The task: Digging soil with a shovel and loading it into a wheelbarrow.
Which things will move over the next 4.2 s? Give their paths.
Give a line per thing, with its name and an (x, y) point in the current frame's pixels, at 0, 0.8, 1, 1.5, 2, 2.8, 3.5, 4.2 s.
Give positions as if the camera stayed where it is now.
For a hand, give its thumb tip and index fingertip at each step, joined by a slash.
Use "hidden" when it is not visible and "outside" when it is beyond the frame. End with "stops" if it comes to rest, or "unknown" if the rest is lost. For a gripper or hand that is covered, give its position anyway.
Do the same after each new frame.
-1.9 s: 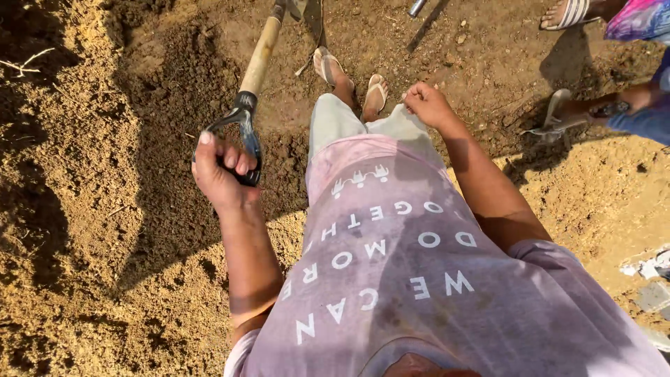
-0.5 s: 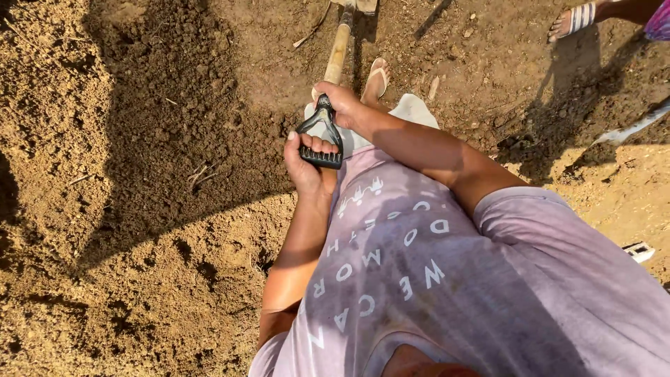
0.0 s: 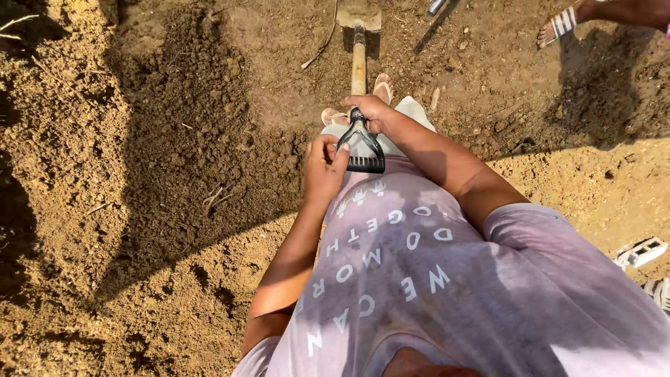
wooden shovel with black D-grip: (359, 71) (347, 62) (348, 40) (321, 63) (338, 43) (315, 72) (337, 25) (331, 49)
left hand: (344, 149)/(331, 140) (317, 142)/(322, 141) (300, 112)/(315, 114) (265, 136)/(280, 134) (307, 94)/(318, 95) (283, 117)/(288, 118) (315, 49)/(322, 52) (293, 126)/(302, 123)
right hand: (347, 99)/(349, 106) (336, 103)/(341, 100) (333, 81)/(335, 83) (333, 98)/(331, 100) (369, 47)/(364, 51) (399, 46)/(398, 48) (429, 7)/(434, 22) (404, 31)/(410, 33)

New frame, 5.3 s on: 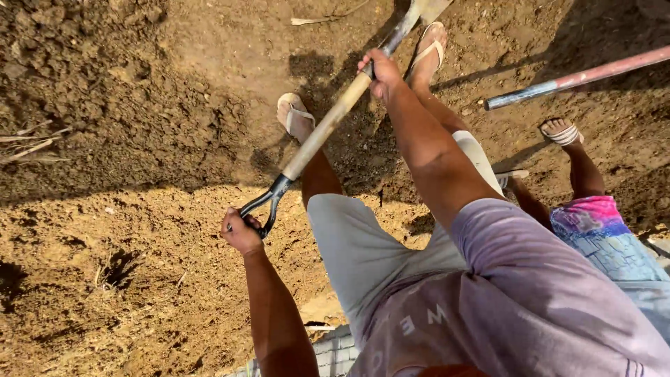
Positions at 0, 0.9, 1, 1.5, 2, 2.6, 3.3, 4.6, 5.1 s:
wooden shovel with black D-grip: (335, 115) outside outside outside outside outside outside hidden (274, 9)
left hand: (228, 207)/(243, 213) (487, 329)/(466, 306) outside outside outside outside unknown
right hand: (370, 46)/(367, 51) outside outside outside (447, 157)/(441, 157) (654, 92)/(660, 65) (532, 39)/(534, 44) (475, 173)/(455, 178) (468, 186)/(461, 189)

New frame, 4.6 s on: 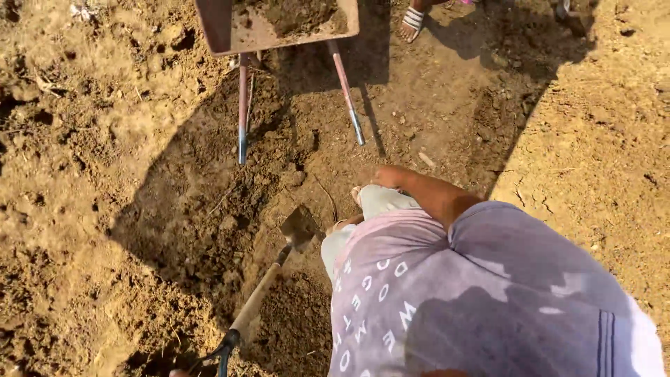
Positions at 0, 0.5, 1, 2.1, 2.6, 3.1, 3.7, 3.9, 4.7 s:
wooden shovel with black D-grip: hidden (269, 291) (277, 290) (298, 264) (321, 260) (328, 257) (353, 264) (349, 257) (336, 268)
right hand: (371, 183)/(380, 188) (392, 174)/(399, 174) (370, 182)/(378, 181) (344, 203)/(337, 193) (349, 262)/(328, 264) (373, 259)/(360, 268) (356, 242)/(349, 256) (346, 240)/(343, 252) (347, 254)/(339, 260)

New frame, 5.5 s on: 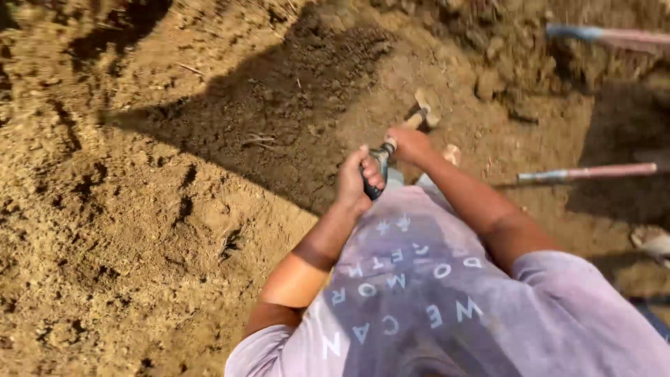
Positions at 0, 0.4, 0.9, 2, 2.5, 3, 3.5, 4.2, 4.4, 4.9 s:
wooden shovel with black D-grip: (405, 130) (393, 123) (390, 129) (402, 112) (411, 96) (414, 97) (413, 114) (393, 138) (387, 147) (530, 141)
left hand: (367, 152)/(365, 169) (330, 152)/(328, 170) (333, 156)/(332, 172) (341, 148)/(341, 165) (353, 131)/(355, 145) (350, 132)/(354, 146) (349, 152)/(355, 165) (324, 171)/(330, 180) (311, 184)/(317, 193) (402, 140)/(403, 154)
right hand: (389, 154)/(388, 145) (374, 155)/(369, 142) (368, 161)/(364, 145) (377, 156)/(373, 141) (380, 132)/(381, 125) (380, 143)/(379, 127) (388, 151)/(382, 135) (411, 126)/(409, 131) (404, 134)/(403, 138) (575, 122)/(581, 129)

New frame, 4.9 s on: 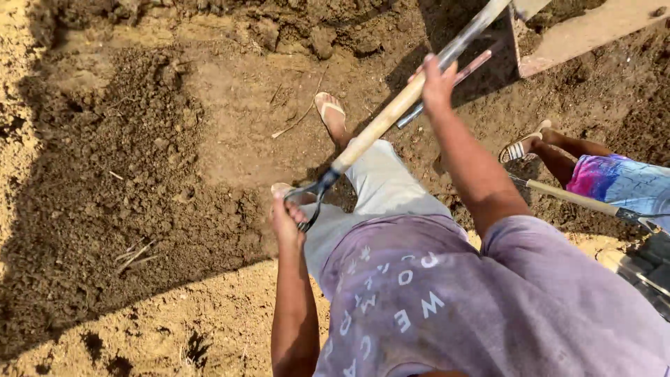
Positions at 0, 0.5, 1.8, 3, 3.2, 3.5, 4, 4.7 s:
wooden shovel with black D-grip: (389, 115) (329, 170) (218, 212) (215, 201) (202, 197) (212, 163) (204, 181) (240, 168)
left hand: (272, 197)/(284, 209) (232, 291)/(248, 302) (216, 309)/(236, 316) (217, 264)/(234, 274) (214, 263)/(232, 273) (219, 236)/(231, 247) (198, 261)/(211, 269) (226, 277)/(237, 276)
right hand: (416, 63)/(426, 62) (340, 125)/(341, 130) (234, 200)/(237, 204) (229, 187)/(244, 206) (224, 199)/(244, 218) (239, 185)/(254, 202) (220, 200)/(226, 210) (240, 128)/(242, 134)

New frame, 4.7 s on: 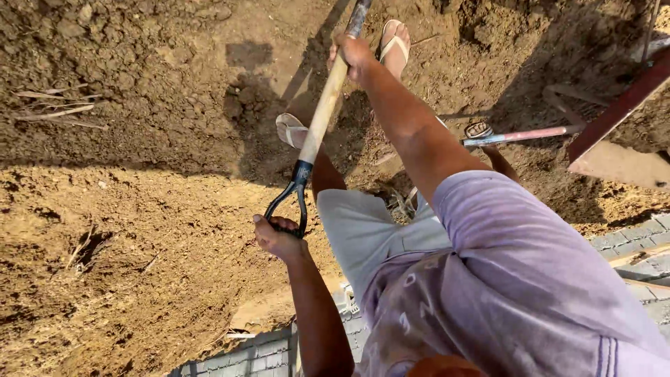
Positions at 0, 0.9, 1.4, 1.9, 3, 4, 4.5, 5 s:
wooden shovel with black D-grip: (330, 96) (446, 165) (492, 148) (398, 177) (367, 215) (369, 50) outside (273, 58)
left hand: (253, 220)/(269, 227) (257, 190)/(276, 207) (360, 237)/(361, 255) outside (337, 358)/(349, 355) (318, 217)/(341, 243) (234, 144)/(270, 170) (188, 184)/(211, 199)
right hand: (339, 38)/(334, 47) (490, 127)/(483, 131) (500, 88)/(492, 89) (364, 94)/(361, 96) (321, 157)/(324, 171) (318, 92)/(324, 106) (271, 6)/(274, 12) (276, 61)/(274, 59)

